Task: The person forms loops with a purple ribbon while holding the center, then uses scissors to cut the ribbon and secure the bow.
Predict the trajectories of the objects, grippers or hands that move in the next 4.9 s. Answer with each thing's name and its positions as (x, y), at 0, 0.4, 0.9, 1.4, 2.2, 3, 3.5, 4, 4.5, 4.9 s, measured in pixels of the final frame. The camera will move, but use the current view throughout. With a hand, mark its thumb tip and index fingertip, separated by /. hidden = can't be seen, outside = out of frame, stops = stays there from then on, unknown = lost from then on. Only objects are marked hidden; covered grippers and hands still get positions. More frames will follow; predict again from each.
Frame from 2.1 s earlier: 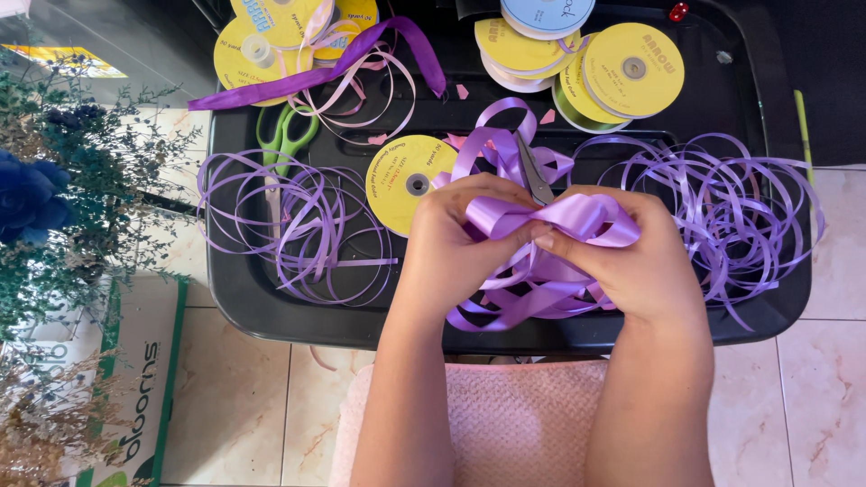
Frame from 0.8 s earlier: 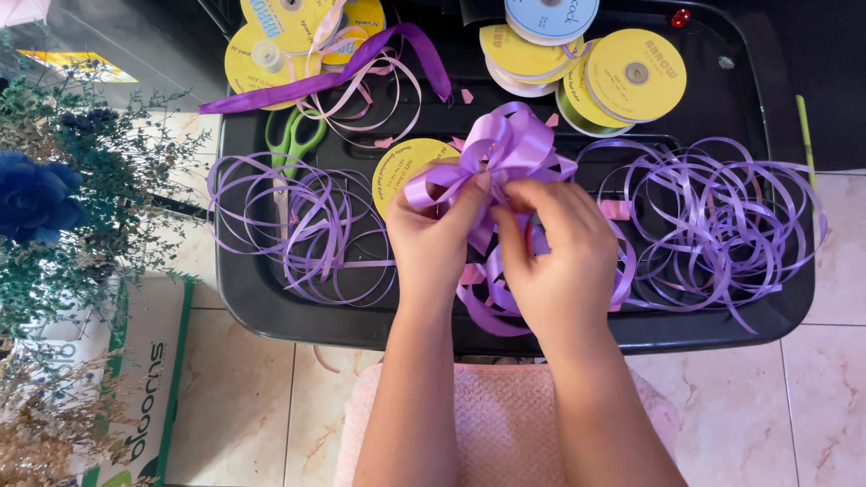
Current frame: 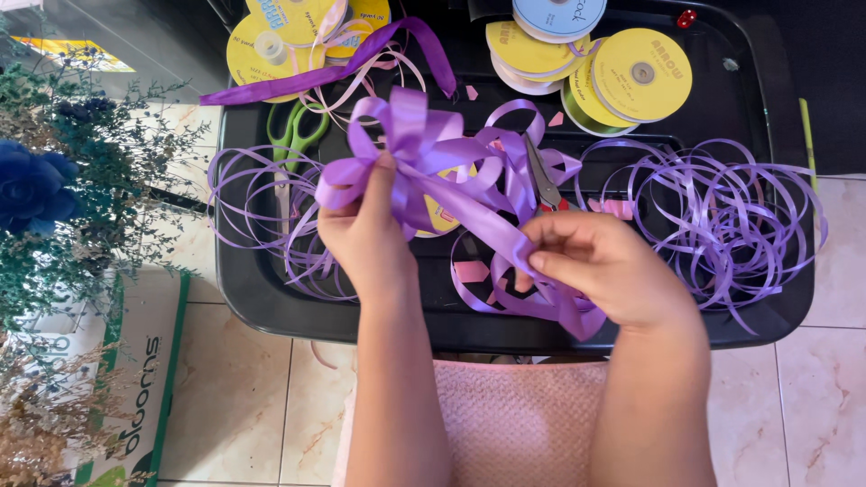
wide purple satin ribbon bow: (403, 160) (412, 161) (486, 173) (497, 174) (542, 186) (455, 151) (510, 160) (525, 173) (529, 179) (536, 178)
left hand: (401, 158)/(387, 168) (414, 158)/(401, 171) (476, 184)/(465, 186) (498, 181)/(487, 180) (545, 196)/(533, 187) (440, 158)/(435, 196) (491, 180)/(480, 201) (515, 182)/(510, 187) (521, 193)/(512, 200) (528, 218)/(529, 199)
right hand: (531, 263)/(511, 252) (542, 259)/(529, 251) (507, 210)/(497, 205) (525, 201)/(521, 204) (538, 203)/(544, 204) (577, 231)/(573, 225) (534, 200)/(546, 188) (532, 199)/(533, 211) (529, 203)/(536, 217) (544, 211)/(547, 218)

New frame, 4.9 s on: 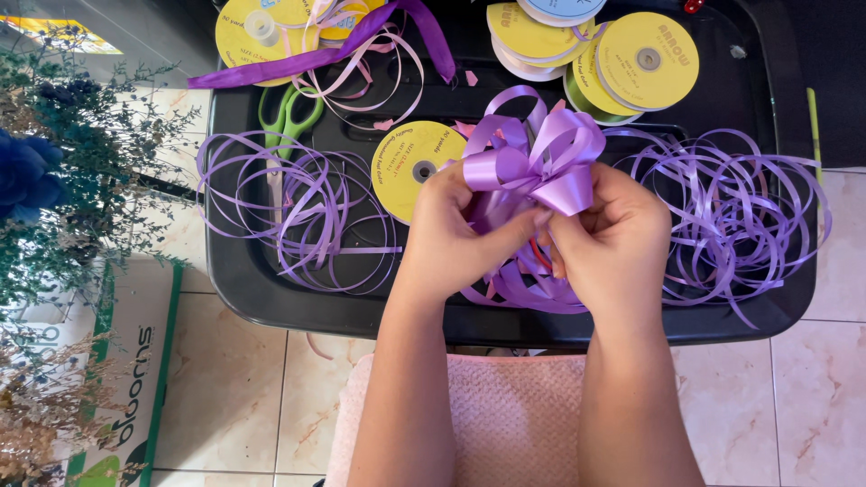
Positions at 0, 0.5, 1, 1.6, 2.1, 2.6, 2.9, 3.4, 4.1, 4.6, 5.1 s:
wide purple satin ribbon bow: (539, 169) (487, 145) (489, 145) (483, 142) (499, 154) (514, 167) (525, 166) (527, 170) (542, 258) (539, 261) (534, 261)
left hand: (529, 210)/(530, 190) (470, 162)/(465, 184) (477, 157)/(470, 178) (472, 159)/(463, 184) (483, 172)/(479, 185) (502, 177)/(501, 162) (519, 181)/(515, 178) (523, 201)/(516, 185) (518, 267)/(534, 257) (513, 260)/(517, 256) (512, 262)/(513, 254)
right hand: (545, 203)/(548, 210) (536, 224)/(539, 212) (536, 193)/(524, 187) (524, 213)/(515, 215) (525, 190)/(524, 192) (535, 180)/(543, 188) (534, 176)/(546, 189) (533, 177)/(546, 190) (553, 253)/(547, 245) (530, 273)/(535, 250) (532, 267)/(533, 247)

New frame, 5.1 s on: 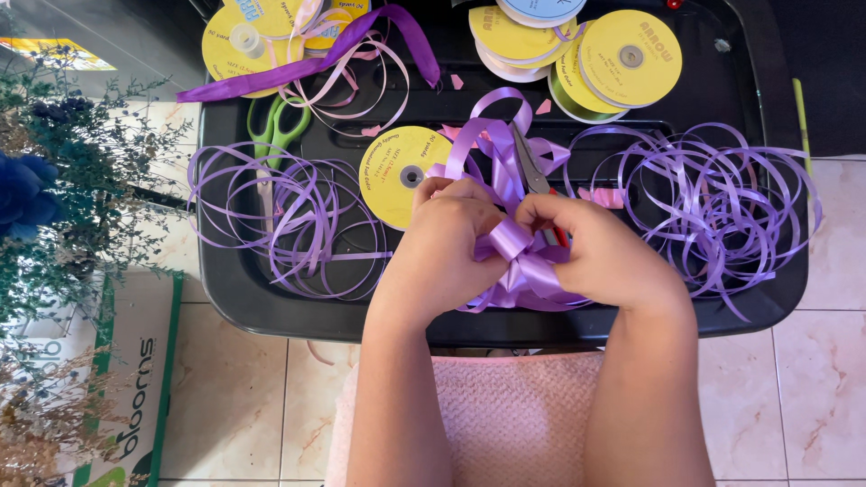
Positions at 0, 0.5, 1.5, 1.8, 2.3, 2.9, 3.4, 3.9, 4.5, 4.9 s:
wide purple satin ribbon bow: (521, 260) (513, 255) (510, 257) (507, 255) (521, 247) (558, 192) (557, 190) (544, 181) (521, 172) (517, 175)
left hand: (498, 261)/(500, 253) (490, 263)/(476, 255) (500, 267)/(485, 252) (497, 262)/(488, 248) (501, 247)/(500, 216) (528, 194)/(516, 202) (558, 221)/(522, 223) (548, 200)/(538, 190) (530, 191)/(521, 179) (516, 208)/(489, 177)
right hand: (519, 265)/(520, 246) (494, 263)/(511, 236) (493, 261)/(501, 234) (504, 258)/(512, 249) (519, 246)/(517, 224) (561, 204)/(564, 167) (564, 206)/(572, 168) (546, 196)/(559, 186) (527, 183)/(538, 191) (530, 185)/(542, 199)

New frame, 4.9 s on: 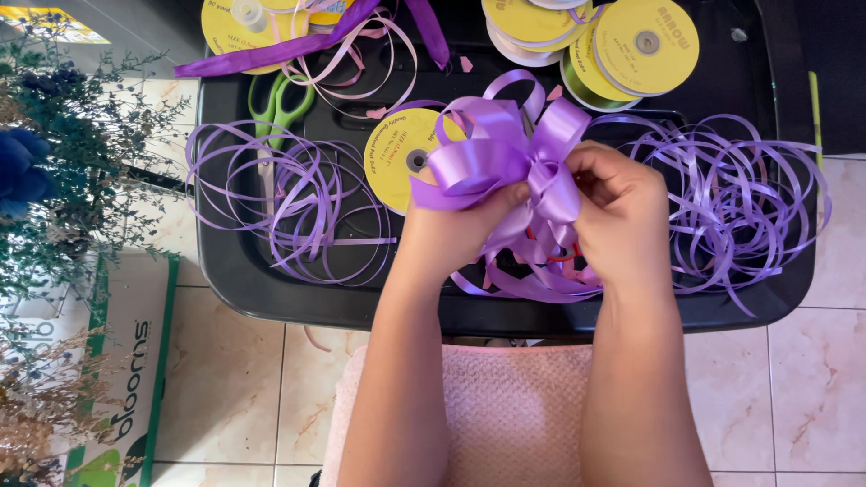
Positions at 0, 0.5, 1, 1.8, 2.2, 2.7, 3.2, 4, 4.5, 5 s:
wide purple satin ribbon bow: (528, 162) (539, 174) (533, 168) (532, 167) (534, 170) (517, 158) (527, 174) (505, 164) (463, 146) (502, 212)
thin purple ribbon strip: hidden hidden hidden hidden hidden hidden hidden (635, 131) (545, 168) (549, 162)
left hand: (525, 196)/(497, 164) (524, 201)/(507, 172) (525, 200)/(521, 184) (523, 201)/(517, 195) (523, 198)/(508, 183) (524, 158)/(507, 179) (528, 183)/(529, 189) (507, 180)/(507, 169) (470, 149)/(469, 124) (490, 249)/(495, 208)
right hand: (540, 172)/(552, 187) (543, 182)/(556, 195) (545, 173)/(556, 185) (548, 186)/(563, 191) (555, 184)/(557, 185) (577, 170)/(552, 177) (638, 157)/(587, 152) (647, 158)/(643, 147) (558, 185)/(549, 172) (533, 192)/(528, 188)

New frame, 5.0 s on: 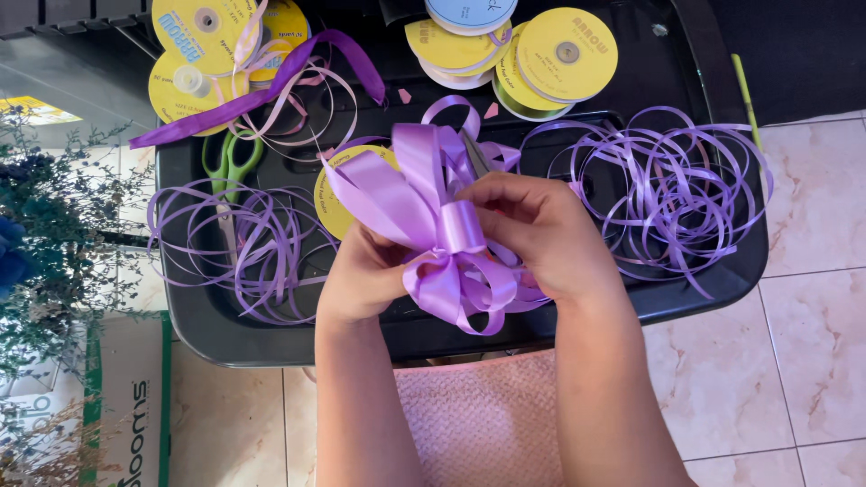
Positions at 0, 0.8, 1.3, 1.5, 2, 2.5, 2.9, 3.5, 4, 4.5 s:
wide purple satin ribbon bow: (440, 237) (401, 191) (429, 196) (434, 200) (421, 191) (420, 178) (423, 176) (437, 188) (439, 182) (438, 188)
thin purple ribbon strip: (473, 184) (477, 174) (479, 192) (487, 190) (484, 183) (459, 170) (483, 184) (435, 226) (440, 206) (442, 221)
left hand: (437, 272)/(438, 232) (438, 232)/(430, 215) (434, 212)/(411, 233) (434, 213)/(431, 216) (432, 201)/(410, 231) (425, 190)/(434, 188) (437, 196)/(412, 228) (450, 211)/(442, 224) (450, 200)/(438, 223) (449, 209)/(446, 198)
right hand: (461, 215)/(456, 212) (492, 186)/(499, 174) (488, 203)/(489, 171) (502, 207)/(490, 169) (504, 191)/(507, 186) (453, 203)/(444, 206) (443, 216)/(420, 198) (418, 227)/(429, 219) (429, 217)/(440, 200) (425, 214)/(430, 212)

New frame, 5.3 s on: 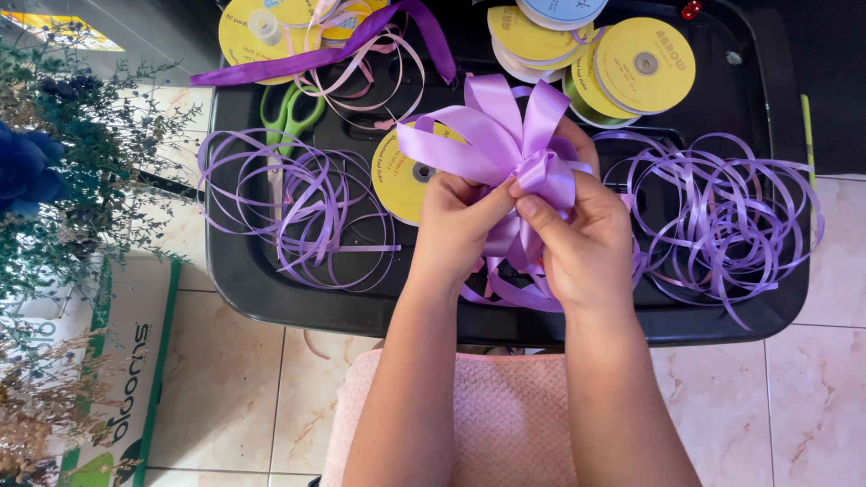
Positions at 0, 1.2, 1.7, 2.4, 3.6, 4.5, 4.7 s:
wide purple satin ribbon bow: (517, 165) (525, 171) (548, 174) (556, 191) (539, 200) (525, 201) (524, 199)
thin purple ribbon strip: (571, 166) (483, 240) hidden hidden (618, 219) (602, 225) (598, 224)
left hand: (523, 177)/(522, 188) (520, 229)/(506, 229) (522, 234)/(528, 216) (540, 234)/(568, 178) (536, 222)/(539, 197) (523, 218)/(521, 195) (518, 217)/(521, 201)
right hand: (510, 194)/(519, 181) (519, 202)/(517, 210) (547, 187)/(607, 140) (563, 194)/(620, 110) (552, 211)/(566, 200) (564, 215)/(562, 187) (560, 205)/(555, 197)

